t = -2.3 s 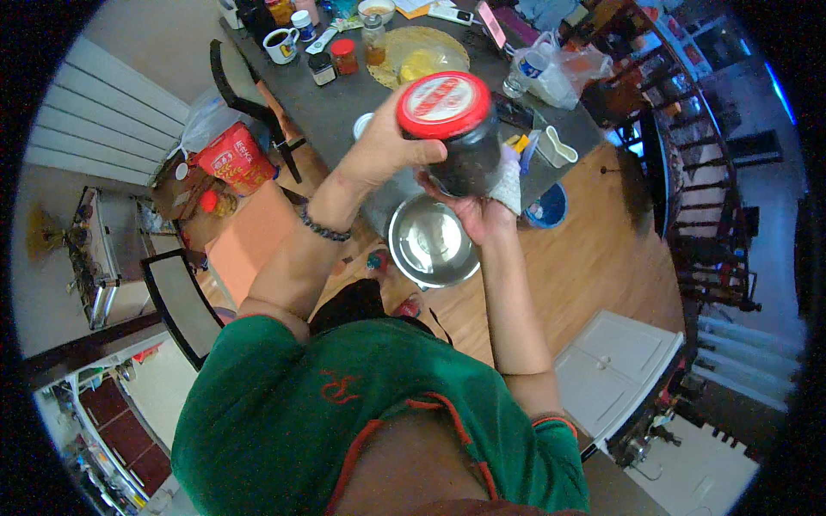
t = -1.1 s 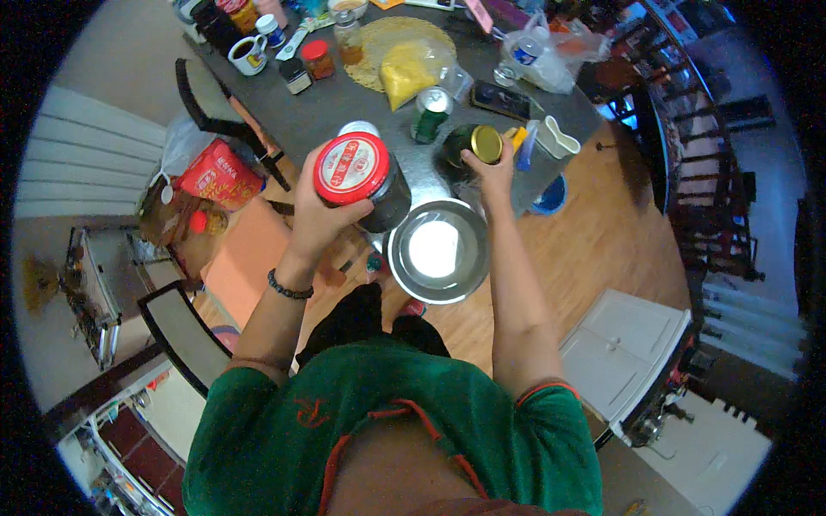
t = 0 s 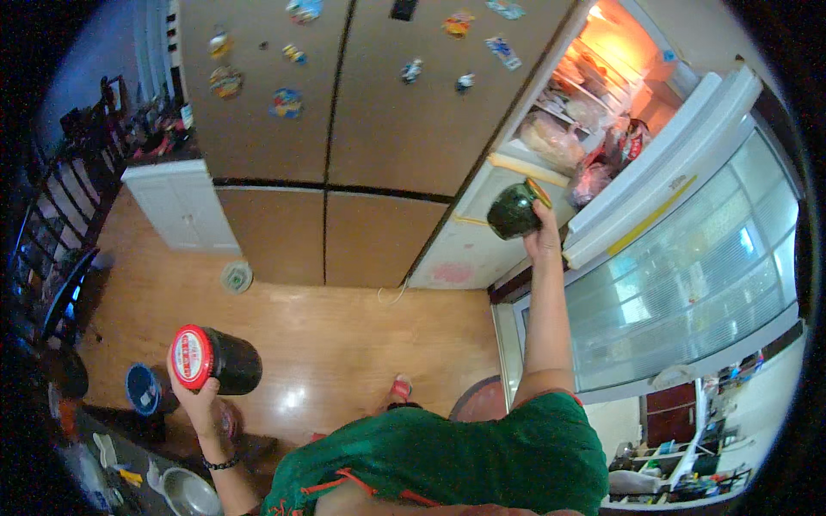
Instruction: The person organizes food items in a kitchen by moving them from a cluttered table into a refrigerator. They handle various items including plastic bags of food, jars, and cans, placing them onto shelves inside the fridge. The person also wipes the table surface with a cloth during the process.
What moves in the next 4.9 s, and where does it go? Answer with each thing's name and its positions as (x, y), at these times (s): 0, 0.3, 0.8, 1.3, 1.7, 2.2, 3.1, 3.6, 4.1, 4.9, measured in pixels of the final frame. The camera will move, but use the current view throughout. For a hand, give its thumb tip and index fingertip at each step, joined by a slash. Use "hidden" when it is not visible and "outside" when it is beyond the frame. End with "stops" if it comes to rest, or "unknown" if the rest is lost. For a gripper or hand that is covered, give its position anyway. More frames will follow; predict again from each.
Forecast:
large jar with red lid: (217, 360) (373, 252) (518, 163) (541, 126) (565, 111) (566, 105) (567, 101) (567, 99) (584, 80) (586, 25)
small dark jar with gold lid: (516, 210) (573, 210) (577, 236) (609, 51) (601, 43) (610, 53) (617, 55) stops
plastic bag of beige powder: hidden hidden hidden (578, 27) (578, 27) (578, 27) (594, 40) (602, 44) stops
white refrigerator door: (661, 165) (666, 157) (676, 166) (664, 128) stops
left hand: (211, 380)/(177, 344) (374, 260)/(349, 218) (523, 167)/(505, 141) (549, 139)/(541, 116) (571, 123)/(559, 99) (573, 115)/(560, 94) (571, 109)/(558, 90) (572, 107)/(558, 88) (592, 103)/(575, 66) (570, 100)/(567, 72)
right hand: (536, 205)/(532, 186) (576, 213)/(579, 192) (580, 236)/(591, 216) (623, 47)/(631, 49) (602, 26)/(604, 26) (609, 39)/(615, 46) (598, 31)/(602, 38) (602, 40)/(616, 45) (587, 110)/(589, 69) (578, 10)/(597, 11)

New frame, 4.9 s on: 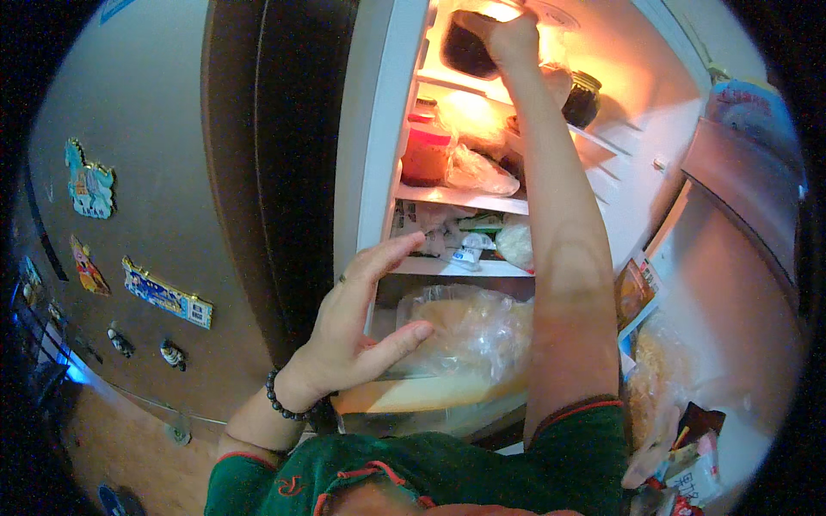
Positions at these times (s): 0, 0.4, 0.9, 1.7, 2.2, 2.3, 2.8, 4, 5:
large jar with red lid: (478, 41) (461, 41) (452, 42) (437, 44) (431, 45) (431, 45) (431, 45) hidden hidden
small dark jar with gold lid: (582, 99) (582, 99) (582, 99) (582, 99) (582, 99) (582, 99) (583, 100) (437, 45) (436, 50)
left hand: (427, 332)/(406, 239) (426, 331)/(424, 259) (412, 340)/(412, 268) (414, 356)/(419, 296) (414, 362)/(420, 304) (412, 361)/(418, 304) (418, 348)/(420, 288) (416, 335)/(410, 268) (419, 342)/(417, 277)
right hand: (464, 20)/(509, 9) (438, 29)/(465, 19) (446, 64)/(482, 48) (434, 54)/(440, 55) (482, 19)/(485, 22) (555, 19)/(564, 30) (568, 86)/(591, 96) (416, 38)/(433, 44) (563, 81)/(583, 76)

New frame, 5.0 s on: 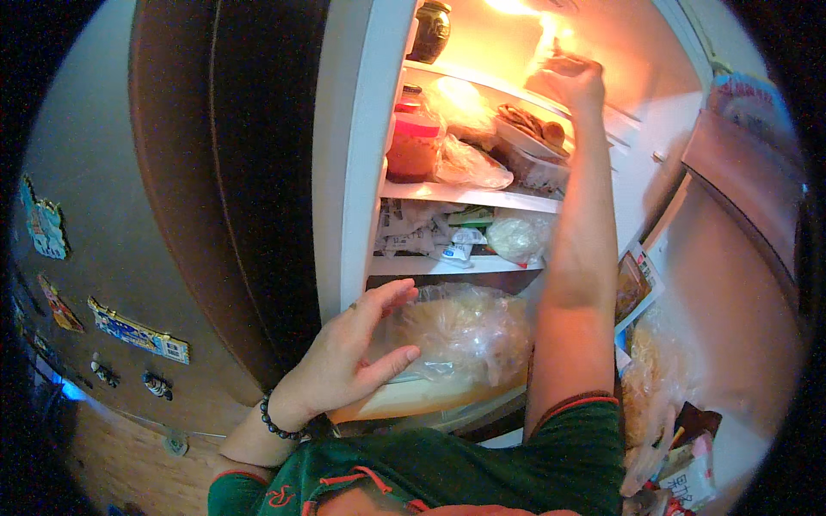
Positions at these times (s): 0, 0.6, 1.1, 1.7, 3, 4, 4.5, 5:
plastic bag of beige powder: (552, 71) (591, 87) (583, 87) stops
left hand: (423, 355)/(418, 285) (424, 361)/(417, 290) (423, 363)/(420, 295) (272, 483)/(259, 459) unknown
right hand: (561, 69)/(582, 64) (591, 95)/(615, 111) (585, 90)/(609, 101) (199, 473)/(184, 458) unknown

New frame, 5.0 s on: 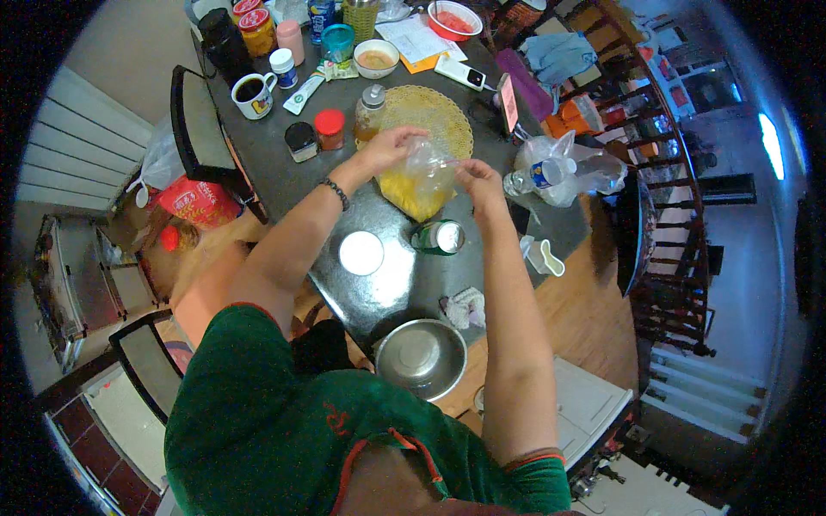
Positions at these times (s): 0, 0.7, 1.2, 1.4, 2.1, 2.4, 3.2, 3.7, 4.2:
clear bag of yellow grain: (417, 184) (411, 186) (416, 196) (414, 196) (427, 196) (417, 179) (458, 221) (444, 420) (466, 463)
left hand: (419, 152)/(422, 133) (412, 131)/(412, 134) (432, 168)/(424, 161) (428, 163)/(419, 156) (429, 188)/(430, 177) (431, 162)/(430, 159) (453, 219)/(462, 186) (465, 434)/(471, 427) (493, 475)/(492, 473)
right hand: (457, 169)/(460, 160) (451, 172)/(458, 164) (446, 181)/(452, 171) (438, 196)/(444, 178) (488, 197)/(499, 186) (521, 316)/(527, 310) (468, 501)/(475, 497) outside outside

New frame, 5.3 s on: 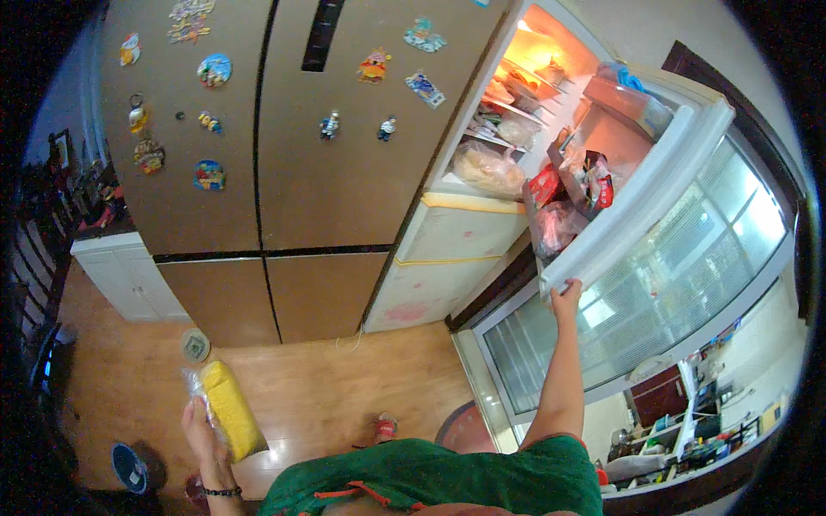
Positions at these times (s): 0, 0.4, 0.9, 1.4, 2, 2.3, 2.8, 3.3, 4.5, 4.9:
clear bag of yellow grain: (230, 409) (328, 299) (444, 234) (465, 192) (501, 138) (542, 73) (514, 54) (519, 60) stops
left hand: (198, 398)/(206, 399) (304, 282)/(312, 282) (441, 212)/(446, 219) (479, 171)/(478, 174) (495, 105)/(497, 95) (490, 118)/(490, 110) (473, 153)/(476, 152) (474, 156)/(477, 156) (470, 157)/(473, 157) (463, 159)/(466, 158)
right hand: (554, 289)/(570, 279) (568, 298)/(583, 291) (507, 253)/(518, 231) (479, 184)/(479, 173) (532, 128)/(530, 131) (565, 73)/(566, 75) (509, 58)/(519, 51) (518, 58)/(519, 54) (517, 62)/(527, 60) (524, 61)/(537, 55)

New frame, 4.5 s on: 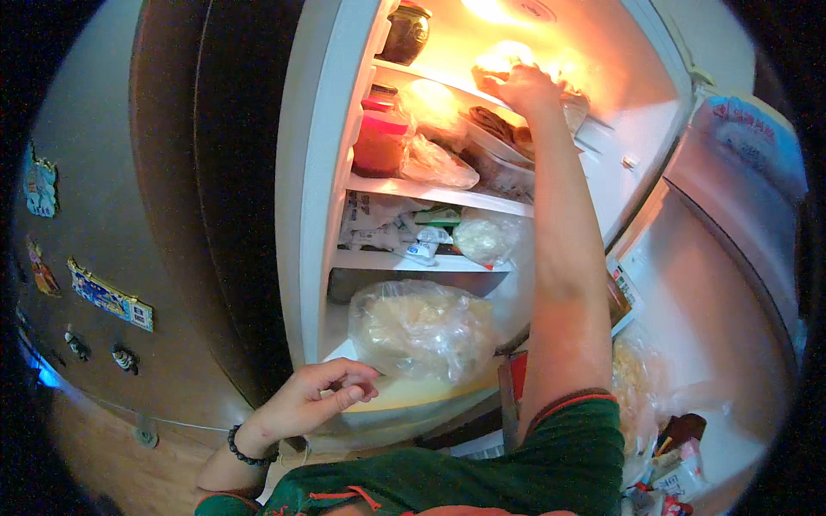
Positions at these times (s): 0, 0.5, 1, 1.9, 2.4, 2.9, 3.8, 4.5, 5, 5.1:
left hand: (361, 393)/(375, 377) (344, 402)/(357, 384) (299, 433)/(306, 415) unknown
right hand: (495, 79)/(515, 73) (511, 75)/(539, 60) (385, 324)/(397, 196) unknown

